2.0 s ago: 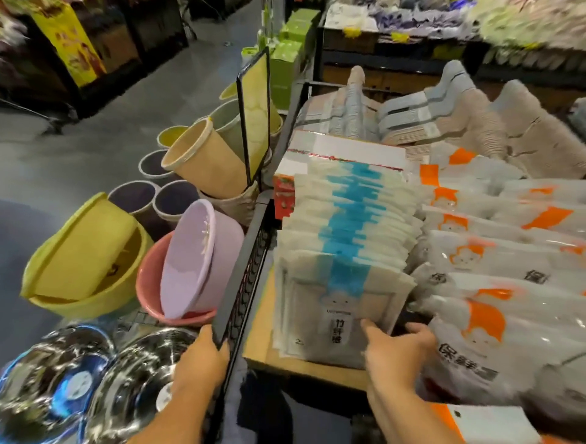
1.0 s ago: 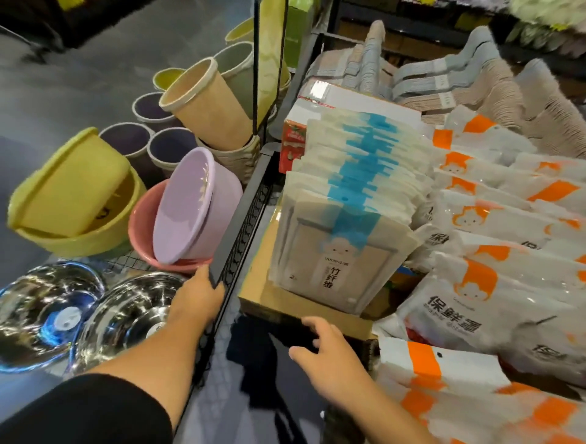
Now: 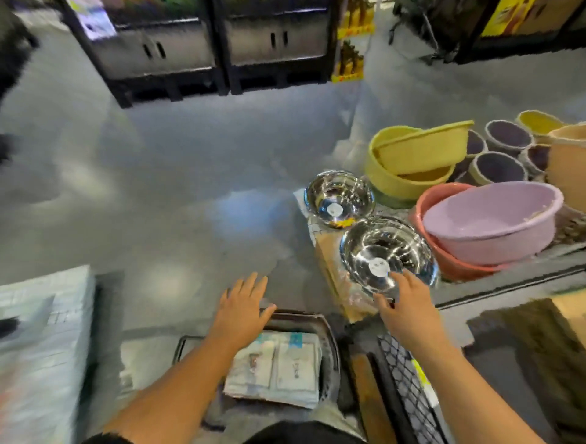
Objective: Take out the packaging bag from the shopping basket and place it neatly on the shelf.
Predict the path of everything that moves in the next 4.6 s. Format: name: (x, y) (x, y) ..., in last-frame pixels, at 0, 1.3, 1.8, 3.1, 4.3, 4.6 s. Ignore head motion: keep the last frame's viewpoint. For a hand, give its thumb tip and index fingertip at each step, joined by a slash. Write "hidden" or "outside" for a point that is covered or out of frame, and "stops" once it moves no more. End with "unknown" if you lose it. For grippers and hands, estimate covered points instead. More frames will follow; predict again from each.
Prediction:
white and blue cloth packet: (251, 366) (253, 359) (251, 359) (170, 214) outside hidden
white and blue cloth packet: (298, 368) (296, 363) (300, 361) (324, 256) outside outside
left hand: (272, 302)/(263, 274) (248, 375)/(232, 355) (239, 372)/(236, 371) (162, 230)/(153, 244) outside (559, 283)/(540, 268)
right hand: (375, 300)/(390, 278) (291, 385)/(311, 355) (309, 367)/(312, 368) (347, 292)/(358, 275) outside outside

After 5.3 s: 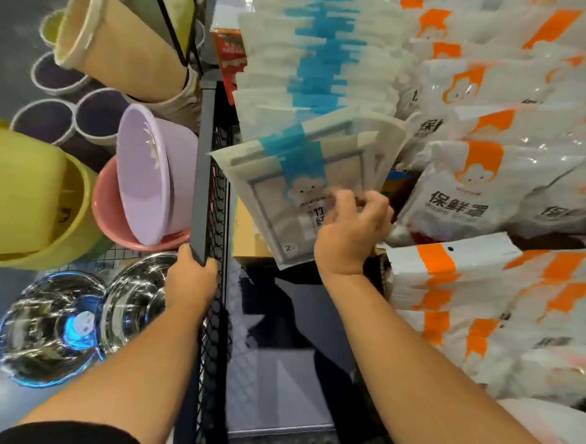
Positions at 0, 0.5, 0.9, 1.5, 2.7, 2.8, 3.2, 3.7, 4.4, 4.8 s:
white and blue cloth packet: (307, 199) (309, 198) (332, 188) (314, 190) stops
left hand: (211, 259)/(199, 261) (210, 258)/(199, 260) (210, 259)/(200, 255) (209, 258)/(198, 258) (204, 377)/(179, 372) (201, 412)/(170, 403) outside outside outside outside
right hand: (340, 207)/(337, 185) (289, 235)/(306, 205) (290, 241)/(296, 226) (286, 283)/(294, 247) (269, 353)/(275, 304) (256, 371)/(260, 318) outside outside outside/(253, 427) (272, 436)/(263, 403)

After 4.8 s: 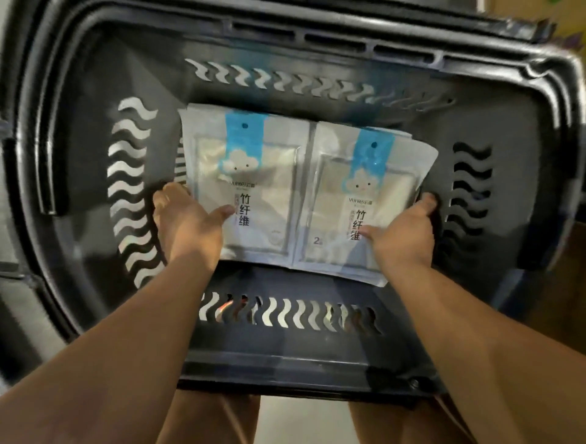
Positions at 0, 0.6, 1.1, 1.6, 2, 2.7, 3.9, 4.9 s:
white and blue cloth packet: (242, 186) (218, 234) hidden hidden hidden hidden hidden hidden
white and blue cloth packet: (361, 201) (436, 267) hidden hidden hidden hidden hidden hidden
left hand: (232, 204)/(186, 192) (183, 237)/(176, 236) unknown
right hand: (361, 229)/(422, 203) (522, 288)/(510, 271) unknown

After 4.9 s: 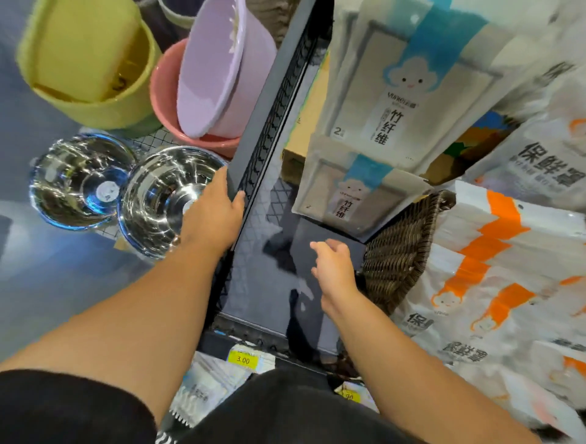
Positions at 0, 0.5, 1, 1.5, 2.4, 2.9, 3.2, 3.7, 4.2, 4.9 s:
white and blue cloth packet: (156, 442) (156, 442) (156, 442) (156, 442) (191, 394) (190, 399) (171, 432) outside outside hidden
white and blue cloth packet: (228, 351) (228, 351) (228, 351) (228, 351) (230, 348) (227, 357) (208, 381) outside outside (341, 275)
left hand: (241, 191)/(230, 173) (152, 349)/(140, 326) outside outside (200, 405)/(171, 418) (197, 410)/(189, 414) outside outside outside (231, 284)/(242, 256)
right hand: (313, 243)/(325, 240) (213, 289)/(239, 258) (108, 443)/(109, 390) (193, 394)/(186, 369) (237, 358)/(239, 323) (232, 357)/(236, 344) (215, 377)/(211, 366) outside outside (376, 294)/(413, 256)

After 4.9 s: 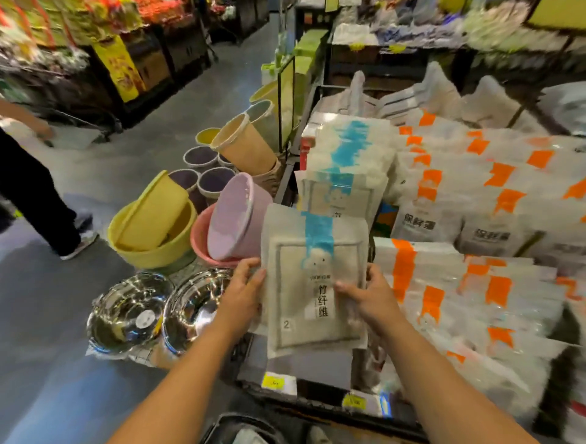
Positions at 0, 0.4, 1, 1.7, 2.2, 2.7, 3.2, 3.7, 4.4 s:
white and blue cloth packet: (316, 281) (315, 277) (331, 285) (335, 280) (334, 272) stops
left hand: (265, 272)/(268, 269) (254, 289)/(244, 290) (251, 292)/(242, 298) (251, 292)/(244, 300) (250, 292)/(243, 301) (247, 307)/(235, 310) outside outside outside
right hand: (333, 284)/(349, 266) (327, 281)/(330, 275) (336, 285)/(356, 289) (337, 275)/(328, 297) (317, 303)/(317, 314) (293, 280)/(298, 282) (197, 402)/(201, 366) outside outside

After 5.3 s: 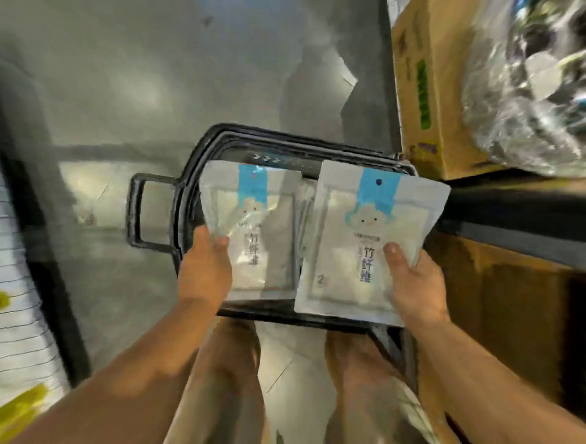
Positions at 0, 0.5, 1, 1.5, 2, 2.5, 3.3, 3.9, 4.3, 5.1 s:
white and blue cloth packet: (364, 244) hidden hidden hidden hidden hidden outside outside outside outside

